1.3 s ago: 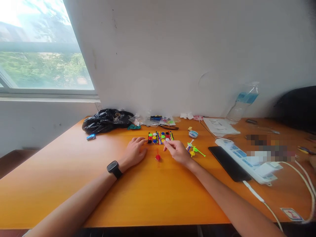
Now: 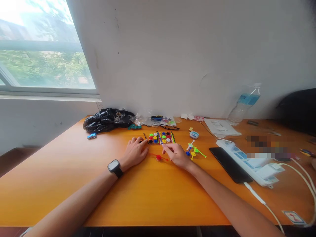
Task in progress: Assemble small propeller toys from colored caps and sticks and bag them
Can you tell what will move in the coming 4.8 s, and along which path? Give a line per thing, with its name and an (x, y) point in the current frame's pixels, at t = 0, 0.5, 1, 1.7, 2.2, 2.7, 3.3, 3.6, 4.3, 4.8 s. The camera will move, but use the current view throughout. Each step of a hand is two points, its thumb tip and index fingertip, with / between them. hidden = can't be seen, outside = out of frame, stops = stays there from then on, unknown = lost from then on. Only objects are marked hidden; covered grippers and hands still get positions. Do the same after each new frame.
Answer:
red propeller toy: (159, 157) (159, 157) (159, 158) hidden hidden (185, 155) stops
black round cap: hidden hidden hidden (147, 162) (151, 163) (155, 159) (158, 158) stops
black propeller stick: (145, 136) (139, 138) (143, 144) (150, 155) (158, 161) (160, 158) (159, 153) (156, 148) (156, 154) (156, 154)
left hand: (147, 147)/(151, 143) (143, 145)/(140, 149) (142, 147)/(139, 154) (150, 152)/(149, 158) (148, 167)/(155, 163) (151, 161)/(156, 160) (157, 161)/(158, 158) (155, 153)/(159, 149) (155, 156)/(158, 157) (155, 156)/(158, 158)
right hand: (162, 144)/(165, 155) (161, 151)/(162, 154) (163, 152)/(159, 153) (173, 156)/(173, 158) (165, 154)/(163, 156) (161, 159)/(157, 161) (164, 153)/(160, 156) (162, 151)/(156, 151) (159, 152)/(158, 152) (159, 154)/(157, 154)

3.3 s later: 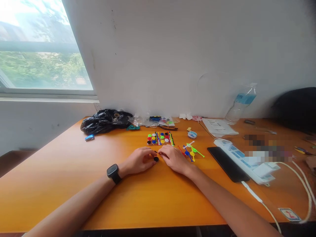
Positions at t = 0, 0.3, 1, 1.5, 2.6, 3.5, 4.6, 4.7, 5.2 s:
left hand: (155, 162)/(157, 158) (153, 154)/(157, 150) (153, 157)/(156, 158) (153, 157)/(156, 159) (156, 160)/(157, 162) (158, 163)/(154, 165) (146, 145)/(146, 149) (146, 146)/(146, 150) (140, 130)/(140, 122)
right hand: (162, 154)/(158, 157) (160, 151)/(155, 152) (158, 153)/(156, 153) (157, 154)/(156, 155) (158, 157)/(156, 156) (158, 158)/(157, 158) (166, 137)/(166, 149) (165, 138)/(165, 149) (164, 140)/(164, 151)

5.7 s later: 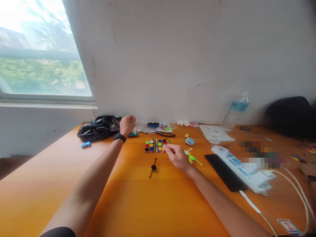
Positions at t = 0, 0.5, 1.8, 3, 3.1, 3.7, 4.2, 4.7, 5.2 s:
clear plastic bag: (136, 122) (156, 140) (144, 129) (146, 123) (147, 123) (150, 127) (148, 129) (151, 145) (144, 144)
left hand: (135, 119)/(135, 119) (151, 129)/(146, 136) (137, 124)/(139, 121) (139, 118)/(140, 121) (141, 119)/(142, 121) (142, 110)/(152, 119) (140, 111)/(150, 117) (146, 160)/(164, 142) (138, 156)/(151, 138)
right hand: (164, 144)/(164, 154) (159, 123)/(159, 119) (161, 131)/(162, 130) (164, 120)/(159, 119) (162, 123)/(156, 121) (164, 139)/(150, 124) (162, 144)/(147, 128) (157, 166)/(142, 153) (157, 156)/(146, 146)

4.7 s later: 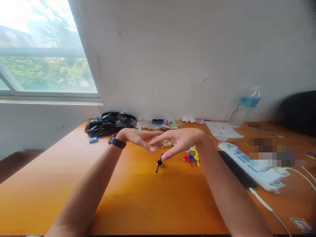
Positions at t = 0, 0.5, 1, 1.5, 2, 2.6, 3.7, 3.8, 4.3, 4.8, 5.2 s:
red propeller toy: (186, 159) (186, 159) (186, 159) (186, 159) (186, 159) (186, 159) (186, 159) (186, 159) (185, 158) (169, 118) (152, 130)
black round cap: (159, 163) (159, 163) (159, 164) (160, 161) (164, 119) (152, 124) hidden hidden hidden hidden hidden
black propeller stick: (159, 163) (159, 163) (158, 166) (160, 161) (164, 119) (152, 124) hidden hidden hidden hidden hidden
clear plastic bag: (158, 140) (151, 139) (137, 133) (139, 132) (140, 130) (148, 126) (150, 141) (150, 141) (149, 140) (150, 135) (151, 134)
left hand: (154, 154)/(170, 137) (144, 151)/(157, 134) (135, 145)/(145, 130) (136, 145)/(147, 128) (137, 142)/(148, 125) (145, 137)/(154, 121) (144, 149)/(156, 137) (144, 149)/(156, 136) (146, 142)/(154, 134) (146, 133)/(156, 127) (148, 128)/(157, 124)
right hand: (165, 161)/(149, 147) (164, 151)/(153, 141) (163, 169)/(157, 167) (161, 172)/(157, 165) (165, 115)/(163, 110) (155, 117)/(155, 117) (181, 152)/(184, 149) (182, 154)/(183, 150) (180, 151)/(181, 150) (178, 110)/(179, 109) (157, 121)/(158, 122)

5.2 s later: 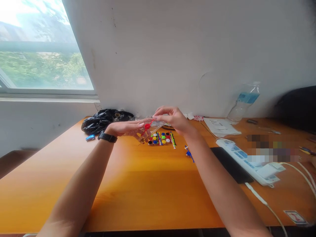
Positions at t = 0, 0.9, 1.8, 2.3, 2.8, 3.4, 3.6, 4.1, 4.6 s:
red propeller toy: (148, 126) (152, 129) (166, 148) (159, 160) (158, 160) (158, 162) (157, 161) stops
black round cap: hidden hidden (164, 148) (162, 162) (161, 163) (161, 165) (160, 165) stops
black propeller stick: hidden hidden (164, 148) (164, 160) (163, 161) (163, 163) (162, 163) (160, 161) (160, 161)
clear plastic bag: (149, 131) (151, 126) (171, 138) (165, 155) stops
green propeller toy: (196, 150) (196, 150) (196, 150) (197, 150) (186, 144) (165, 133) (165, 135) (161, 140) (164, 152)
left hand: (145, 125)/(155, 121) (144, 121)/(159, 118) (172, 140)/(169, 143) (169, 168)/(164, 157) (167, 165)/(163, 155) (168, 171)/(163, 155) (167, 171)/(163, 154) (165, 168)/(161, 152) (165, 167)/(163, 157)
right hand: (155, 117)/(156, 119) (163, 118)/(162, 120) unknown

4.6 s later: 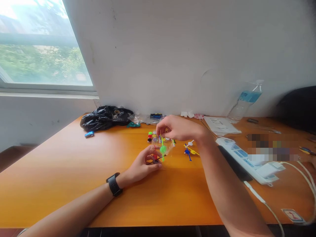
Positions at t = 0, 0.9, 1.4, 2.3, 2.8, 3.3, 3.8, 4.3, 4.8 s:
clear plastic bag: (162, 151) (161, 151) (162, 151) (152, 144) (158, 154) stops
green propeller toy: (163, 149) (164, 151) (164, 158) (159, 153) (163, 161) (163, 162) (162, 160) (163, 160) (163, 163)
yellow propeller toy: (193, 151) (193, 151) (193, 151) (193, 151) (191, 149) (180, 124) (161, 139) (159, 156) (159, 161)
left hand: (164, 165)/(162, 154) (164, 165)/(163, 153) (165, 167)/(163, 151) (164, 161)/(163, 153) (168, 168)/(167, 162) (169, 170)/(168, 163) (169, 169)/(168, 160) (168, 167)/(166, 159) (169, 170)/(167, 166)
right hand: (168, 136)/(159, 138) (170, 137)/(165, 140) (166, 144)/(170, 145) (188, 147)/(189, 147) (190, 151)/(187, 149) (185, 117)/(183, 113) (161, 134)/(156, 136) (160, 140)/(160, 144) (185, 135)/(185, 134)

